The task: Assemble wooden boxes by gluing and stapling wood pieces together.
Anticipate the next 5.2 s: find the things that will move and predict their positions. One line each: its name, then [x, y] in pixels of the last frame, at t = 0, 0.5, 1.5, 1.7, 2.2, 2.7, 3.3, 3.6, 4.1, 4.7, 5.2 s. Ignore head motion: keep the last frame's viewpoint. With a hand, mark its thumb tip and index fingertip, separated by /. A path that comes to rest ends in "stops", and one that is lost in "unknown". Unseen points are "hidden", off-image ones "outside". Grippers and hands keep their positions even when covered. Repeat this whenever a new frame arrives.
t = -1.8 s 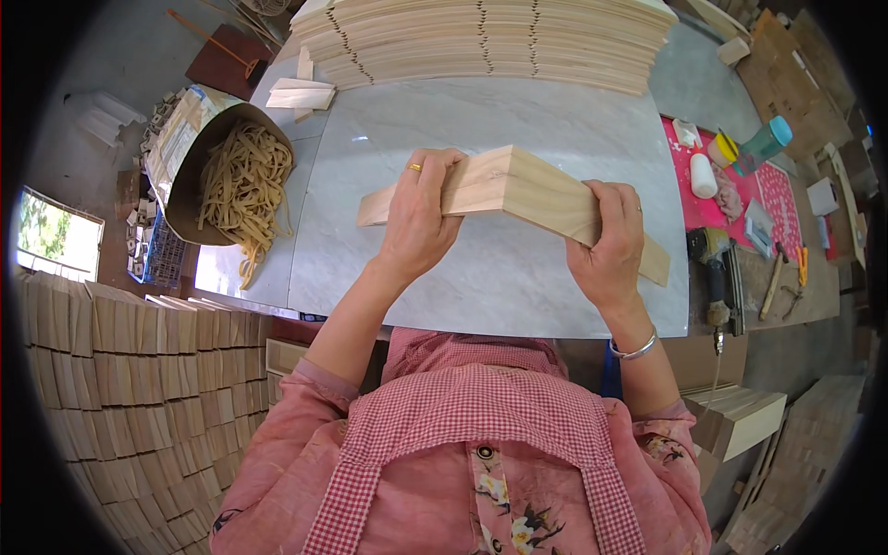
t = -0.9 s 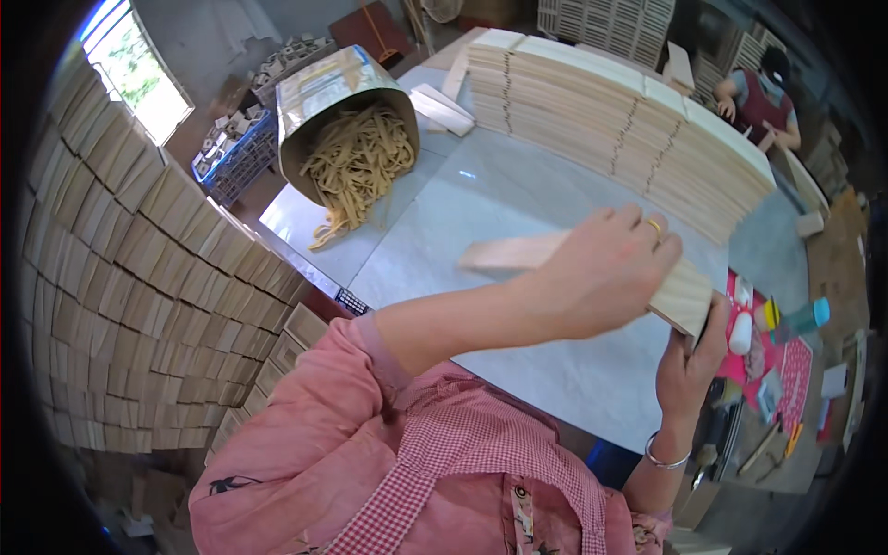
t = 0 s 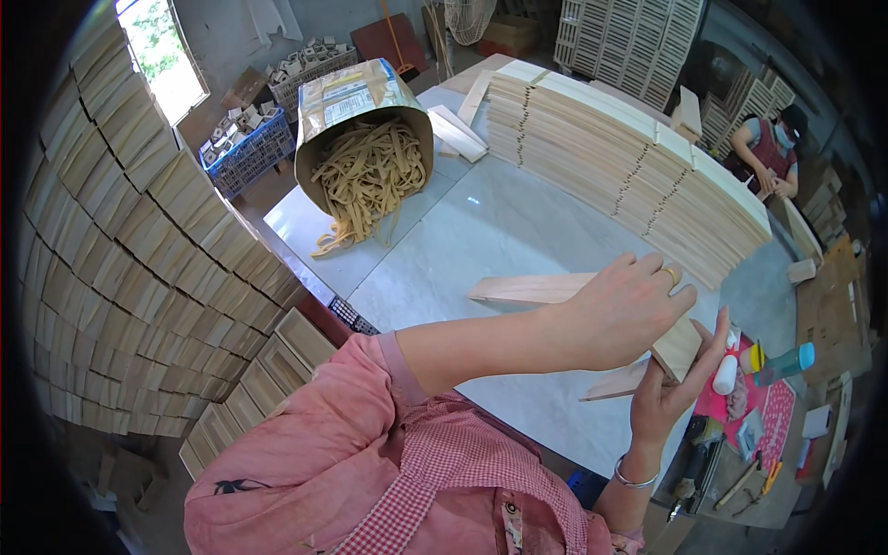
long grooved wooden strip with folding end: [562, 289] [611, 294] [542, 293] [528, 286] [675, 287] [655, 288] [532, 301] stops
short wooden piece with dark knot: [677, 350] [658, 320] [666, 328] [673, 319] [674, 323] [735, 337] [716, 390] [692, 371] [654, 367] [615, 383] [577, 389]
wooden plank with dark blemishes: [617, 382] [617, 378] [605, 381] [603, 376] [593, 374] [618, 375] [607, 397] [587, 388] [565, 368] [571, 349] [549, 324]
left hand: [654, 316]/[676, 295] [614, 315]/[661, 259] [628, 304]/[671, 273] [637, 297]/[669, 271] [660, 301]/[682, 277] [652, 300]/[673, 277] [586, 363]/[596, 343] [542, 387]/[554, 379] [519, 366]/[534, 361] [529, 351]/[540, 347] [528, 330]/[538, 321]
right hand: [659, 347]/[717, 309] [653, 348]/[686, 308] [646, 345]/[681, 314] [652, 339]/[679, 312] [652, 338]/[673, 312] [703, 349]/[696, 322] [702, 401]/[677, 373] [680, 386]/[660, 361] [635, 371]/[637, 360] [612, 370]/[636, 340] [576, 368]/[607, 329]

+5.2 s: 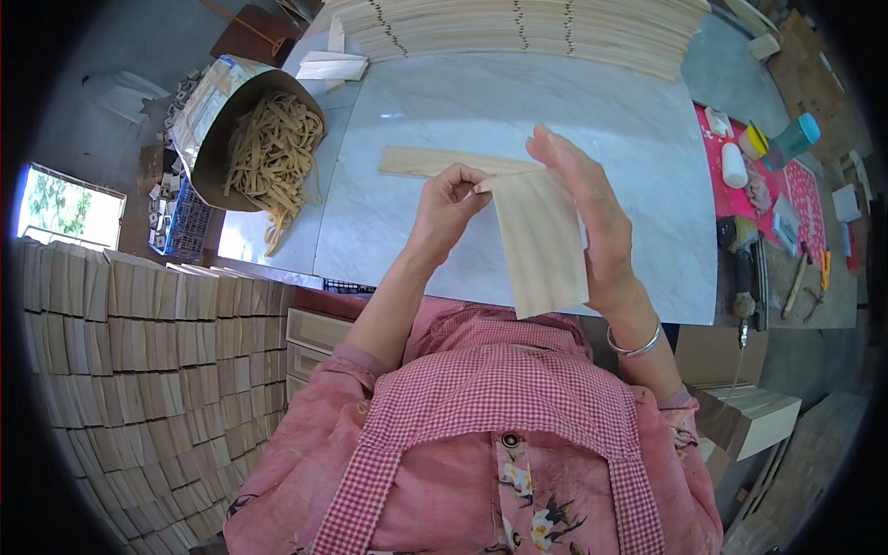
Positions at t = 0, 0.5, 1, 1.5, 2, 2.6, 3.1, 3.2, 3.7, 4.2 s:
short wooden piece with dark knot: [541, 241] [608, 205] [593, 205] [563, 234] [566, 238] [562, 233] [544, 224] [568, 222] [618, 226] [625, 215]
wooden plank with dark blemishes: [488, 182] [514, 182] [473, 248] [366, 336] [379, 360] [361, 331] hidden hidden hidden hidden
left hand: [484, 200]/[488, 186] [472, 213]/[475, 181] [464, 307]/[446, 270] [387, 356]/[371, 351] [379, 355]/[390, 358] [347, 329]/[373, 312] [332, 280]/[337, 273] [335, 278]/[345, 274] [416, 216]/[413, 177] [433, 174]/[445, 163]
right hand: [531, 216]/[534, 151] [564, 190]/[568, 149] [578, 215]/[578, 206] [546, 243]/[544, 244] [550, 246]/[552, 251] [546, 244]/[552, 245] [538, 239]/[551, 232] [557, 238]/[568, 235] [621, 235]/[624, 225] [639, 218]/[635, 199]

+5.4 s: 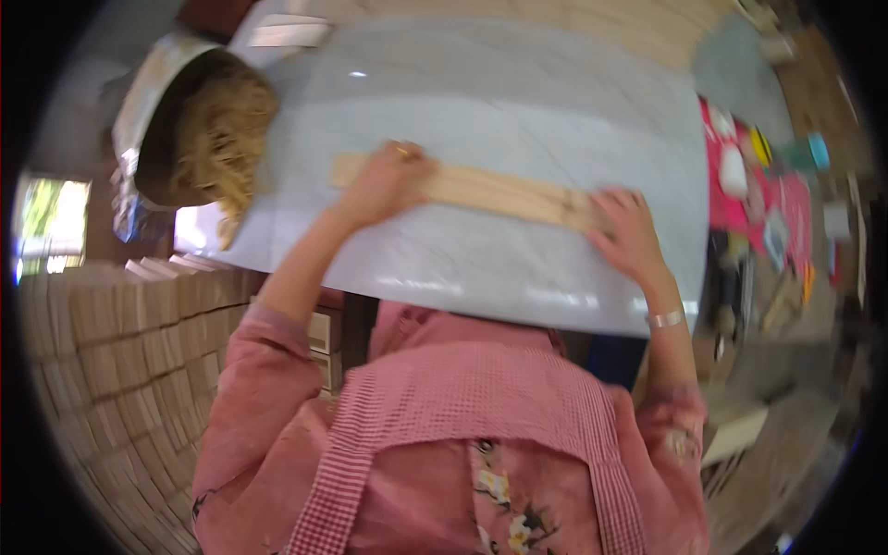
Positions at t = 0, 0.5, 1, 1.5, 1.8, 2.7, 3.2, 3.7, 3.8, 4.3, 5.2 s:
long grooved wooden strip with folding end: [447, 185] [441, 185] [441, 185] [441, 185] [441, 185] [460, 183] [457, 181] [455, 182] [450, 181] [414, 180] [403, 186]
short wooden piece with dark knot: [594, 212] [600, 221] [600, 225] [595, 218] [595, 218] [595, 218] [595, 218] [593, 216] [589, 213] [553, 202] [541, 201]
plain pale wooden plank: [291, 28] [291, 28] [291, 24] [555, 177] [577, 305] [644, 270] [678, 242] [676, 239] [675, 239] [647, 225] [645, 227]
left hand: [417, 199]/[431, 167] [331, 40]/[331, 45] [316, 38]/[317, 41] [439, 210]/[439, 204] [502, 285]/[509, 284] [422, 208]/[435, 160] [396, 197]/[411, 156] [393, 192]/[408, 155] [387, 193]/[403, 156] [352, 198]/[365, 161] [341, 203]/[353, 160]
right hand: [598, 234]/[594, 200] [607, 240]/[613, 194] [604, 239]/[611, 198] [582, 262]/[592, 212] [579, 320]/[575, 275] [646, 291]/[657, 259] [684, 265]/[690, 237] [684, 256]/[686, 229] [680, 255]/[682, 228] [652, 241]/[653, 214] [669, 204]/[681, 181]

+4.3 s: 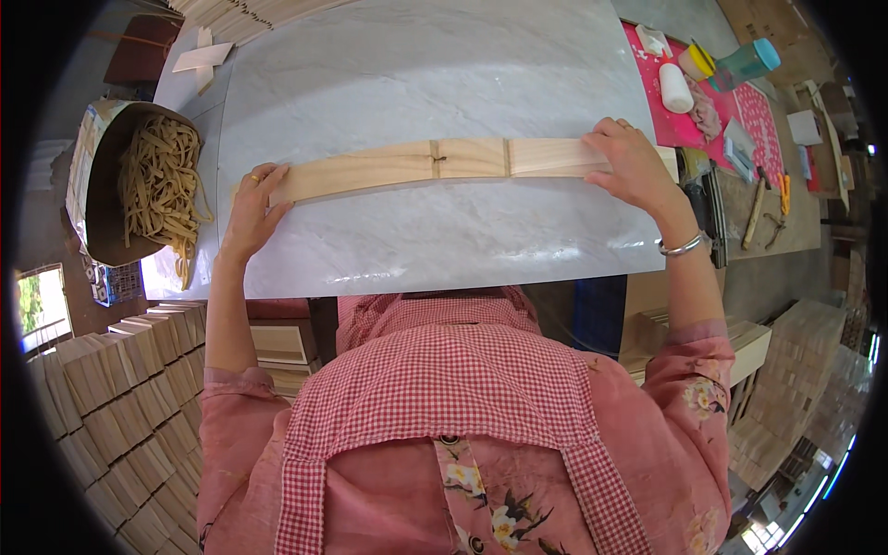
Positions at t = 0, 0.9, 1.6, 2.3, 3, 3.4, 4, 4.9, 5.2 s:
long grooved wooden strip with folding end: [336, 173] [327, 183] [320, 176] [323, 177] [324, 177] [305, 183] [301, 182] [328, 173] [332, 178]
short wooden piece with dark knot: [472, 157] [460, 159] [460, 159] [472, 157] [467, 156] [450, 158] stops
white glue bottle with red nozzle: [674, 87] [674, 87] [701, 90] [560, 177] [561, 197] [493, 166] [498, 195] [297, 173] [296, 190]
left hand: [282, 207]/[286, 168] [274, 215]/[275, 171] [429, 196]/[433, 144] [470, 178]/[467, 138] [452, 179]/[449, 130] [370, 193]/[367, 149] [368, 188]/[364, 148] [259, 213]/[258, 176] [259, 213]/[258, 178]
right hand: [597, 174]/[590, 146] [608, 131]/[615, 105] [689, 96]/[713, 100] [565, 177]/[583, 172] [562, 197]/[578, 187] [494, 166]/[521, 156] [514, 191]/[532, 181] [295, 173]/[322, 147] [296, 191]/[321, 161]

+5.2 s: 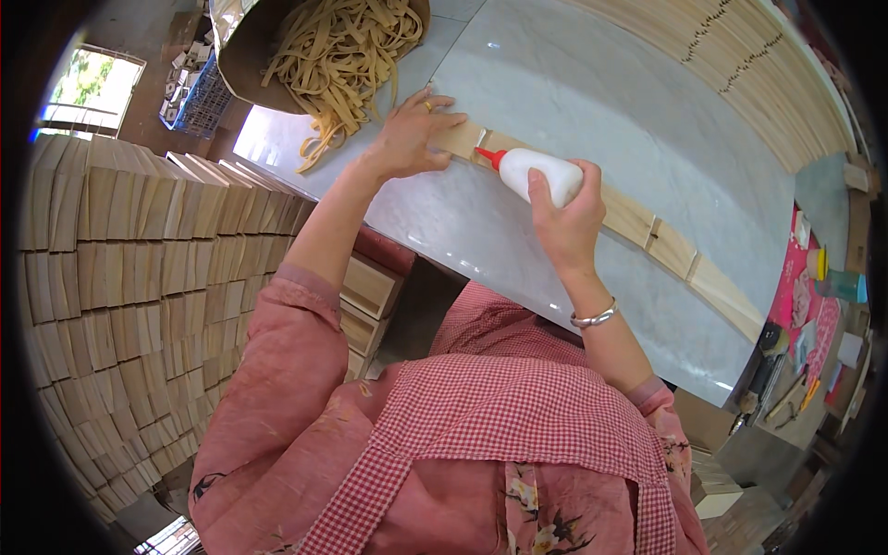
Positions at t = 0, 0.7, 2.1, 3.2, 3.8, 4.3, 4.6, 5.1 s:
long grooved wooden strip with folding end: [534, 173] [522, 162] [544, 173] [517, 169] [508, 168] [511, 165] [521, 164] [522, 170]
white glue bottle with red nozzle: [538, 176] [599, 166] [568, 137] [718, 215] [801, 276] stops
left hand: [441, 154]/[461, 120] [428, 148]/[453, 112] [484, 128]/[477, 121] [443, 123]/[435, 129] [430, 115]/[424, 98] [416, 137]/[412, 117] [417, 145]/[411, 126] [434, 181]/[422, 158]
right hand: [534, 175]/[569, 165] [599, 162]/[611, 160] [577, 132]/[589, 129] [713, 224]/[728, 222] [770, 247]/[784, 246] [659, 240]/[665, 222] [655, 245]/[664, 225] [616, 219]/[619, 213]

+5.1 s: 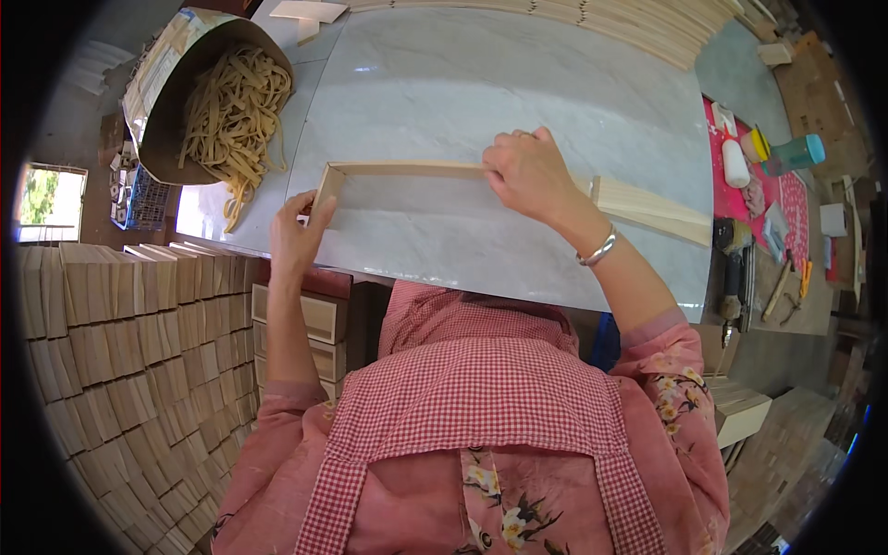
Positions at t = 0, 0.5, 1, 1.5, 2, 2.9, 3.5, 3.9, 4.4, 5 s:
long grooved wooden strip with folding end: [395, 168] [419, 161] [419, 162] [422, 161] [421, 160] [462, 152] stops
short wooden piece with dark knot: [580, 189] [553, 186] [556, 192] [539, 184] [539, 180] [569, 193] stops
plain pale wooden plank: [655, 211] [655, 211] [655, 211] [655, 211] [655, 211] [655, 211] [692, 209] [470, 242] [433, 230] [437, 223]
left hand: [327, 204]/[314, 189] [350, 169]/[353, 164] [348, 170]/[356, 167] [349, 171]/[356, 168] [350, 171]/[356, 168] [385, 147]/[389, 140] [354, 183]/[370, 170] [369, 227]/[380, 183] [380, 233]/[381, 169] [377, 235]/[389, 154]
right hand: [496, 178]/[498, 172] [551, 176]/[555, 158] [557, 185]/[563, 184] [537, 173]/[542, 165] [536, 170]/[539, 161] [591, 189]/[611, 171] [707, 238]/[708, 222] [541, 267]/[529, 252] [481, 237]/[468, 230] [482, 223]/[487, 212]

